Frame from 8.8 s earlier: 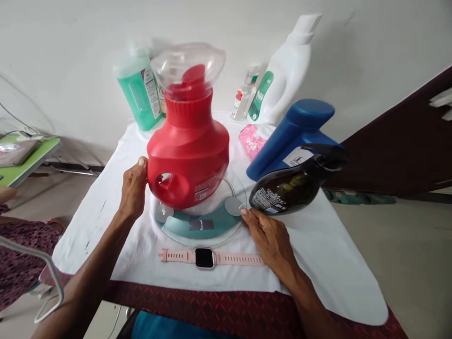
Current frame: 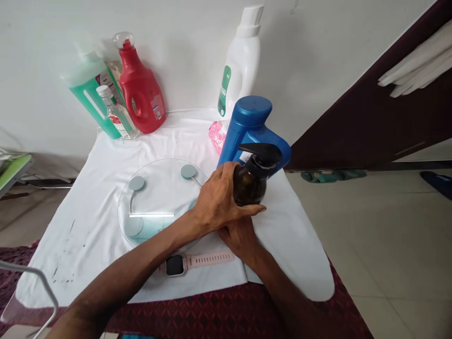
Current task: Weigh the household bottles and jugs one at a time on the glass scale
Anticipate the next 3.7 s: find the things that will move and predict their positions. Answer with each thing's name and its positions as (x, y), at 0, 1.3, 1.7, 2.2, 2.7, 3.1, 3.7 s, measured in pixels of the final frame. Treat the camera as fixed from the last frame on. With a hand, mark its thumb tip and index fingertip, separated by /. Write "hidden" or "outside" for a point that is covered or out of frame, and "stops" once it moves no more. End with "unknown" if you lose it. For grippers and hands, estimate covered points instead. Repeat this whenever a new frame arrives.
dark pump bottle: (251, 179) (147, 172) (149, 174) (149, 174) (151, 176) (117, 140) (112, 124)
left hand: (262, 208)/(243, 173) (158, 195)/(143, 166) (112, 178)/(132, 168) (109, 176)/(131, 172) (168, 199)/(143, 168) (144, 153)/(115, 146) (126, 130)/(105, 124)

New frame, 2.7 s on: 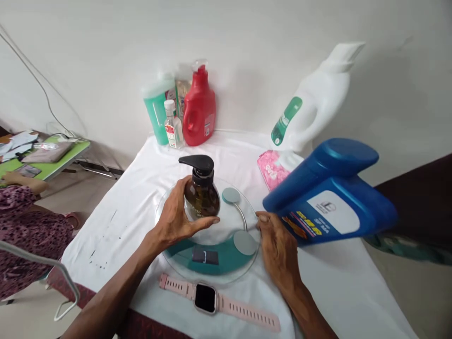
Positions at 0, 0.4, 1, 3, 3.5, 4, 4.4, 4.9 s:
dark pump bottle: (201, 191) (180, 150) (167, 130) stops
blue motor oil jug: (328, 196) (328, 196) (328, 196) hidden (200, 185) stops
left hand: (214, 220)/(195, 182) (200, 168)/(175, 154) (176, 138)/(160, 129) unknown
right hand: (262, 215)/(253, 220) (268, 215)/(254, 220) (269, 210)/(255, 219) (262, 212)/(262, 226) (259, 212)/(257, 224) stops

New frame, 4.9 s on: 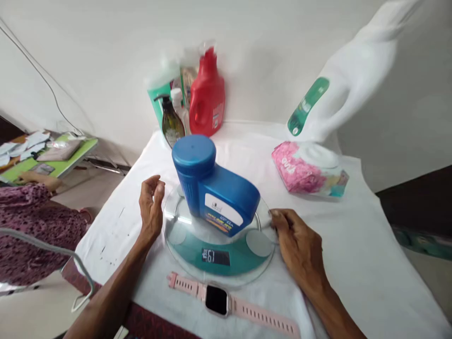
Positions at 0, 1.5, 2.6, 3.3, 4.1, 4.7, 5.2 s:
blue motor oil jug: (214, 190) (166, 133) stops
pink wet wipes pack: (309, 169) (309, 169) hidden (226, 204) (216, 212) stops
left hand: (160, 182)/(160, 177) (171, 125)/(159, 126) (169, 179)/(177, 181) (169, 180)/(178, 184) (171, 181)/(179, 185) (173, 180)/(181, 185) (175, 186)/(176, 173)

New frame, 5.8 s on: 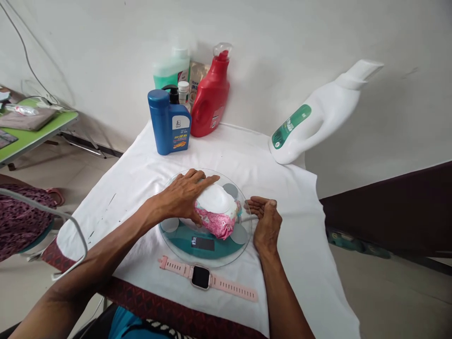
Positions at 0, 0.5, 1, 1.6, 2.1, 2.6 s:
pink wet wipes pack: (217, 209) (211, 195) (203, 144) (196, 150) stops
white detergent jug with green label: (319, 117) (319, 117) (319, 117) (319, 117) (318, 129) (351, 159)
left hand: (202, 222)/(219, 181) (205, 207)/(196, 182) (203, 152)/(197, 139) (178, 168)/(168, 160) (165, 169)/(170, 175) (165, 173)/(170, 180)
right hand: (275, 199)/(251, 200) (276, 198)/(250, 200) (274, 197)/(251, 200) (325, 141)/(339, 146) (328, 113)/(331, 129) (413, 167)/(436, 209)

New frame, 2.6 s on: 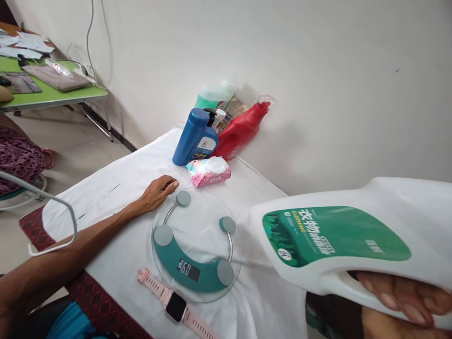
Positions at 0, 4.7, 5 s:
white detergent jug with green label: (357, 240) (243, 162) (182, 121)
left hand: (178, 181)/(177, 189) (162, 220)/(165, 208) (165, 225)/(165, 215)
right hand: (427, 278)/(435, 323) (294, 169)/(287, 207) (204, 105)/(193, 133)

